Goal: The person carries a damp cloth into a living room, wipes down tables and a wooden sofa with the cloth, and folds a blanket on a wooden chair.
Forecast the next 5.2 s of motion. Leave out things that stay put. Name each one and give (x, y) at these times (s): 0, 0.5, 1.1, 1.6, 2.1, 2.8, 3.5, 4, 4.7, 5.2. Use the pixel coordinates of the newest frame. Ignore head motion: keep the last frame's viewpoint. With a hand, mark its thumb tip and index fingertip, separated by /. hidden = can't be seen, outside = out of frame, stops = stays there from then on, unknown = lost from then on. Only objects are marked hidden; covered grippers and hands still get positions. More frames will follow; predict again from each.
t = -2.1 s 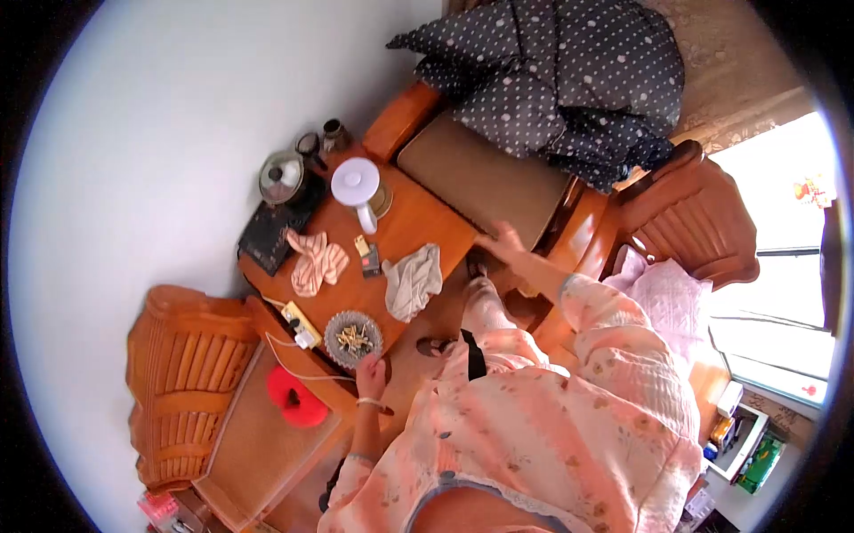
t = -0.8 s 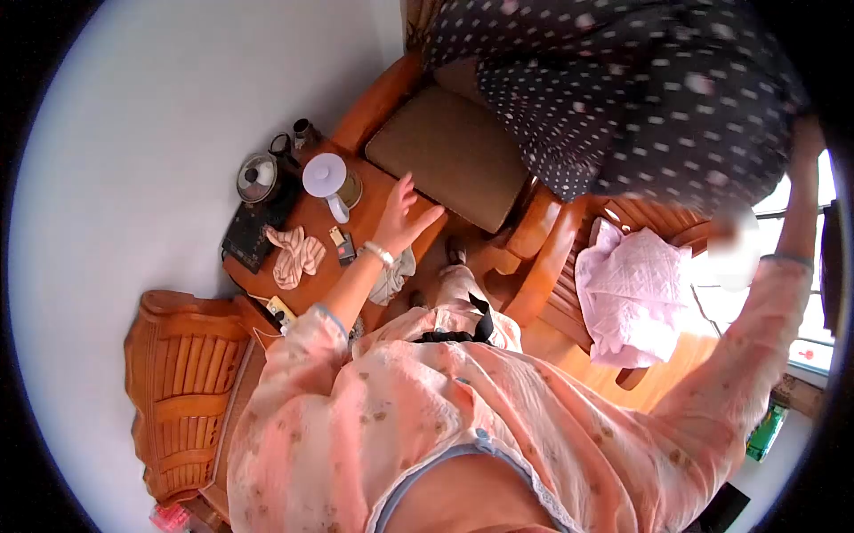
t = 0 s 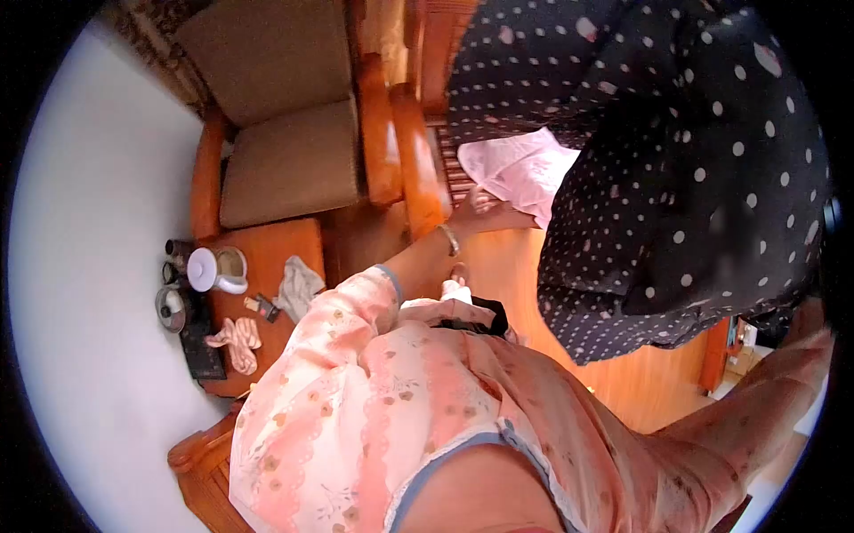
black polka-dot blanket with pink lining: (660, 167) (664, 147) (556, 181) (521, 205) (510, 200) (568, 117) (509, 189) (501, 190) (498, 187) (495, 171)
left hand: (510, 211)/(502, 184) (503, 100)/(502, 95) (338, 239)/(328, 227) (381, 282)/(360, 258) (388, 244)/(353, 223) outside (278, 239)/(264, 235) (328, 249)/(326, 206) (321, 246)/(300, 253) (455, 254)/(458, 230)
right hand: (749, 304)/(748, 296) (773, 237)/(769, 230) (666, 188)/(655, 184) (607, 226)/(595, 227) (586, 249)/(579, 250) (674, 89)/(670, 87) (615, 202)/(603, 205) (595, 260)/(587, 257) (636, 257)/(626, 256) (645, 233)/(638, 233)

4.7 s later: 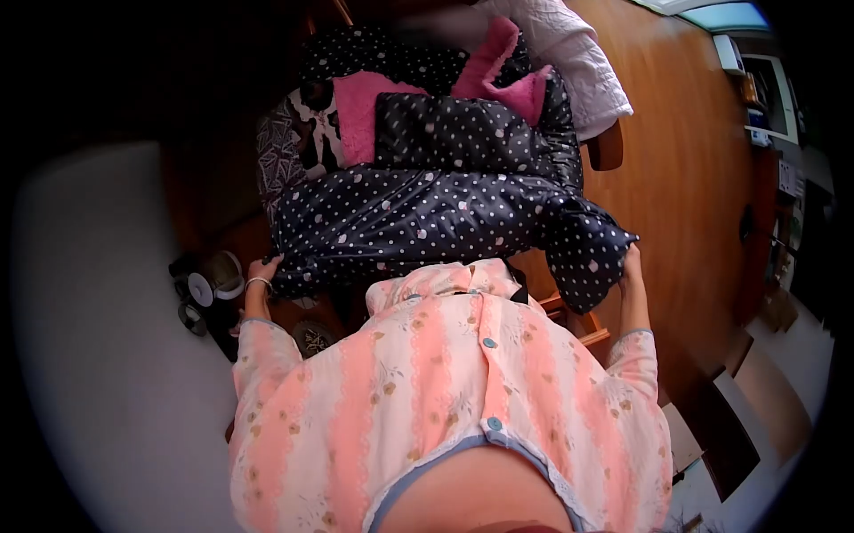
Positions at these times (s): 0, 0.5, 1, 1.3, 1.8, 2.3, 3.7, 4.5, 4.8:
black polka-dot blanket with pink lining: (434, 173) (424, 165) (417, 154) (415, 143) (452, 117) (493, 139) (424, 177) (428, 185) (408, 163)
left hand: (281, 257)/(269, 262) (395, 252)/(398, 223) (398, 230)/(383, 219) (388, 220)/(377, 211) (384, 224)/(378, 220) (405, 208)/(396, 205) (515, 347)/(519, 340) (308, 187)/(335, 152) (264, 108)/(285, 79)
right hand: (624, 235)/(612, 232) (632, 218)/(623, 215) (585, 143)/(578, 161) (517, 104)/(524, 77) (620, 56)/(608, 31) (670, 108)/(693, 89) (402, 262)/(393, 236) (574, 252)/(577, 243) (587, 291)/(588, 287)

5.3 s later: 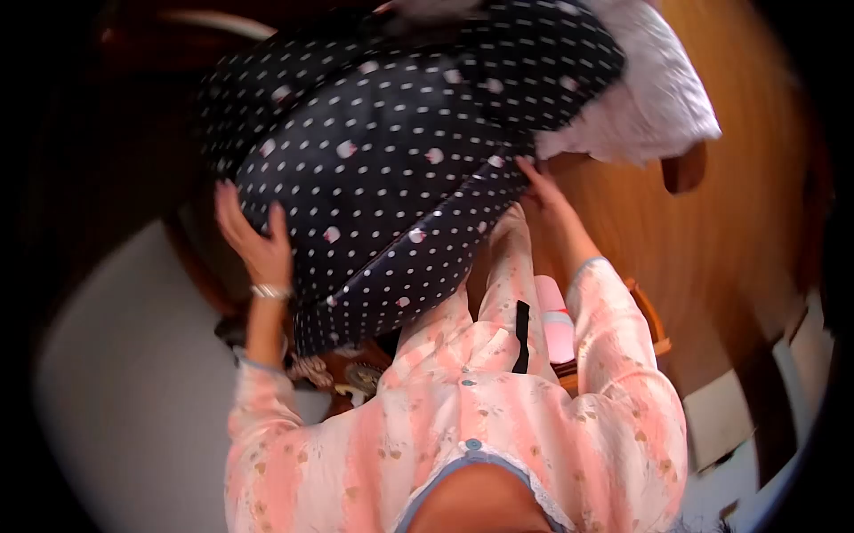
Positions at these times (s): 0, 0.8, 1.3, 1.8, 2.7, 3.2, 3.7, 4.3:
black polka-dot blanket with pink lining: (394, 167) (476, 213) (485, 189) (488, 221) (451, 270) (419, 265) (393, 220) (461, 222)
left hand: (271, 204)/(231, 187) (314, 342)/(317, 313) (390, 329)/(374, 324) (263, 272)/(261, 248) (335, 408)/(318, 408) (297, 290)/(271, 301) (266, 312)/(255, 321) (325, 133)/(282, 97)
right hand: (525, 157)/(525, 153) (703, 210)/(695, 182) (647, 157)/(650, 155) (644, 147)/(657, 138) (642, 182)/(649, 163) (641, 174)/(629, 183) (619, 143)/(630, 143) (606, 217)/(617, 186)

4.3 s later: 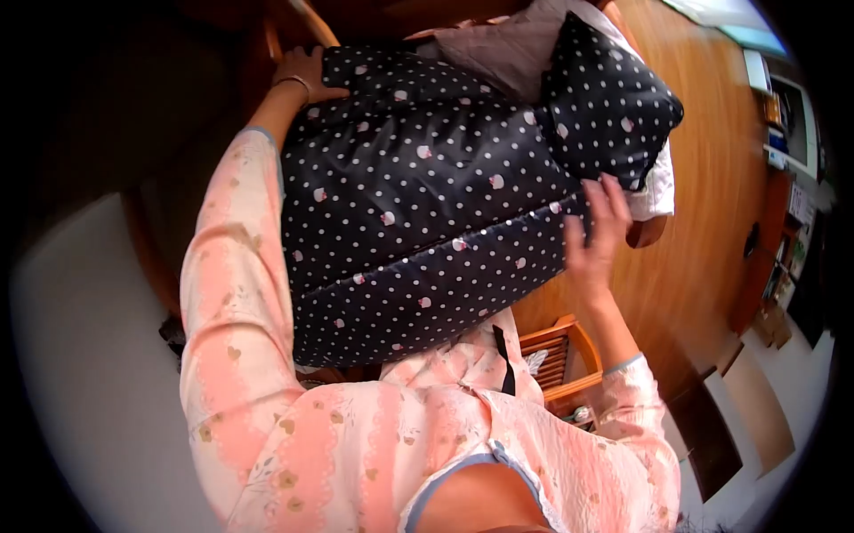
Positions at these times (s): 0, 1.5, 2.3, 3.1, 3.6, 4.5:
black polka-dot blanket with pink lining: (447, 193) (399, 176) (338, 186) (242, 243) (325, 192) (334, 176)
left hand: (345, 91)/(319, 49) (243, 229)/(322, 184) (348, 378)/(347, 353) (259, 373)/(255, 347) (257, 183)/(258, 168) (264, 192)/(265, 162)
right hand: (578, 215)/(593, 186) (433, 253)/(436, 226) (578, 134)/(543, 131) (345, 229)/(321, 218) (502, 130)/(489, 124) (306, 193)/(318, 124)

